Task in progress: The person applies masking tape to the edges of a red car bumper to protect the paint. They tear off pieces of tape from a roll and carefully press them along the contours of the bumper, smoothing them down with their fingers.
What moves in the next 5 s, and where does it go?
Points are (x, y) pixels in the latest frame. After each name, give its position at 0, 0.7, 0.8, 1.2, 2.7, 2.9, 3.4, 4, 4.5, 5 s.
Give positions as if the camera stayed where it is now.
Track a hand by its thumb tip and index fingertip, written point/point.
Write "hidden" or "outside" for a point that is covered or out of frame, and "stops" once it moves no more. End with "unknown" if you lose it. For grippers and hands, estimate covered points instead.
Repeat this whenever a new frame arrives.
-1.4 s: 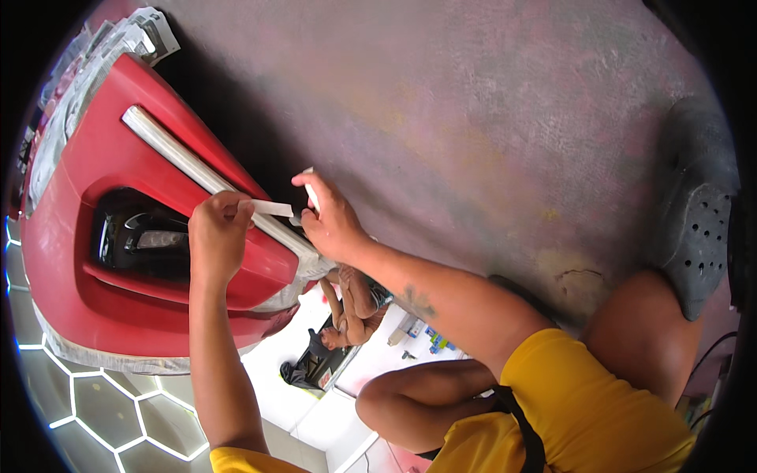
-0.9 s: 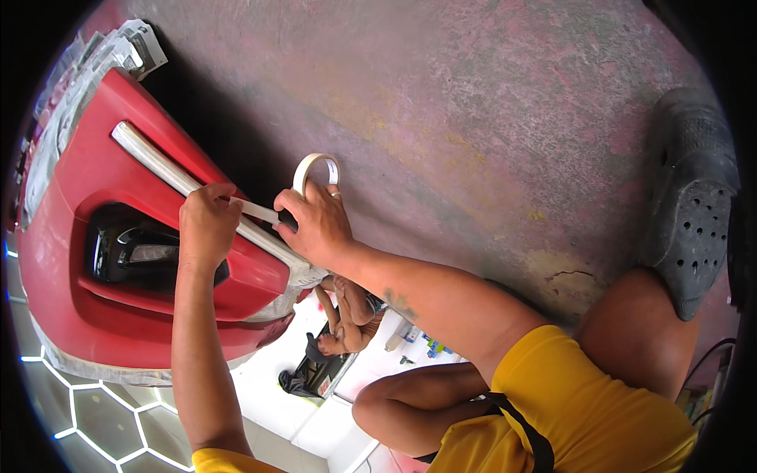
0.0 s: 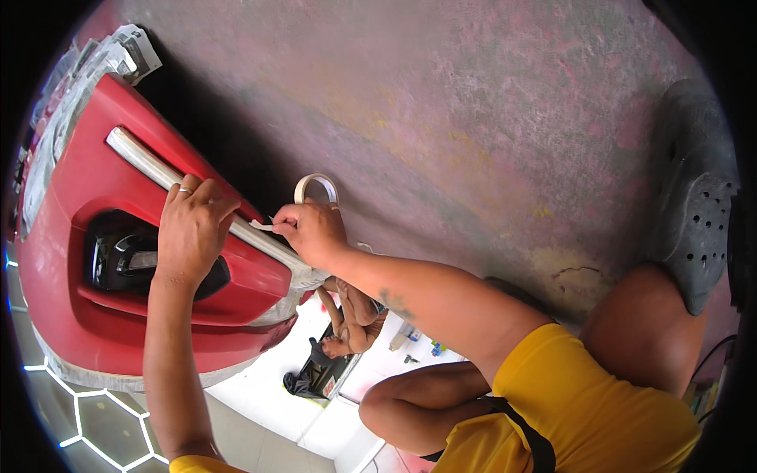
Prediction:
roll of masking tape: (316, 193) (302, 194) (303, 192) (295, 192) (301, 200) (302, 199) (296, 202) (298, 204) (285, 212) (308, 228)
short strip of masking tape: (259, 226) (250, 217) (249, 214) hidden (253, 225) (254, 224) hidden hidden hidden hidden
left hand: (226, 213)/(232, 199) (232, 212)/(240, 196) (232, 212)/(241, 196) (237, 214)/(250, 205) (235, 219)/(239, 222) (234, 219)/(239, 221) (235, 220)/(239, 222) (233, 220)/(234, 221) (235, 236)/(237, 225) (236, 235)/(236, 221)
right hand: (277, 226)/(279, 224) (263, 219)/(271, 217) (263, 218)/(270, 215) (259, 222)/(267, 216) (278, 232)/(274, 228) (275, 233)/(273, 227) (279, 235)/(270, 231) (282, 243)/(265, 232) (262, 253)/(250, 220) (280, 265)/(274, 229)

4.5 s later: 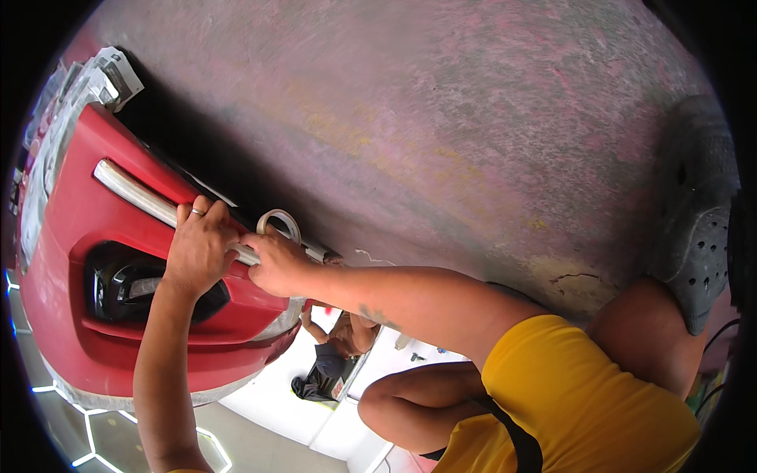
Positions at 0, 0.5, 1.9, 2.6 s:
roll of masking tape: (278, 229) (303, 242) (349, 248) hidden
left hand: (230, 258)/(231, 247) (232, 257)/(230, 243) (237, 242)/(240, 232) (375, 301)/(372, 294)
right hand: (259, 272)/(244, 239) (278, 282)/(270, 245) (329, 290)/(324, 267) unknown

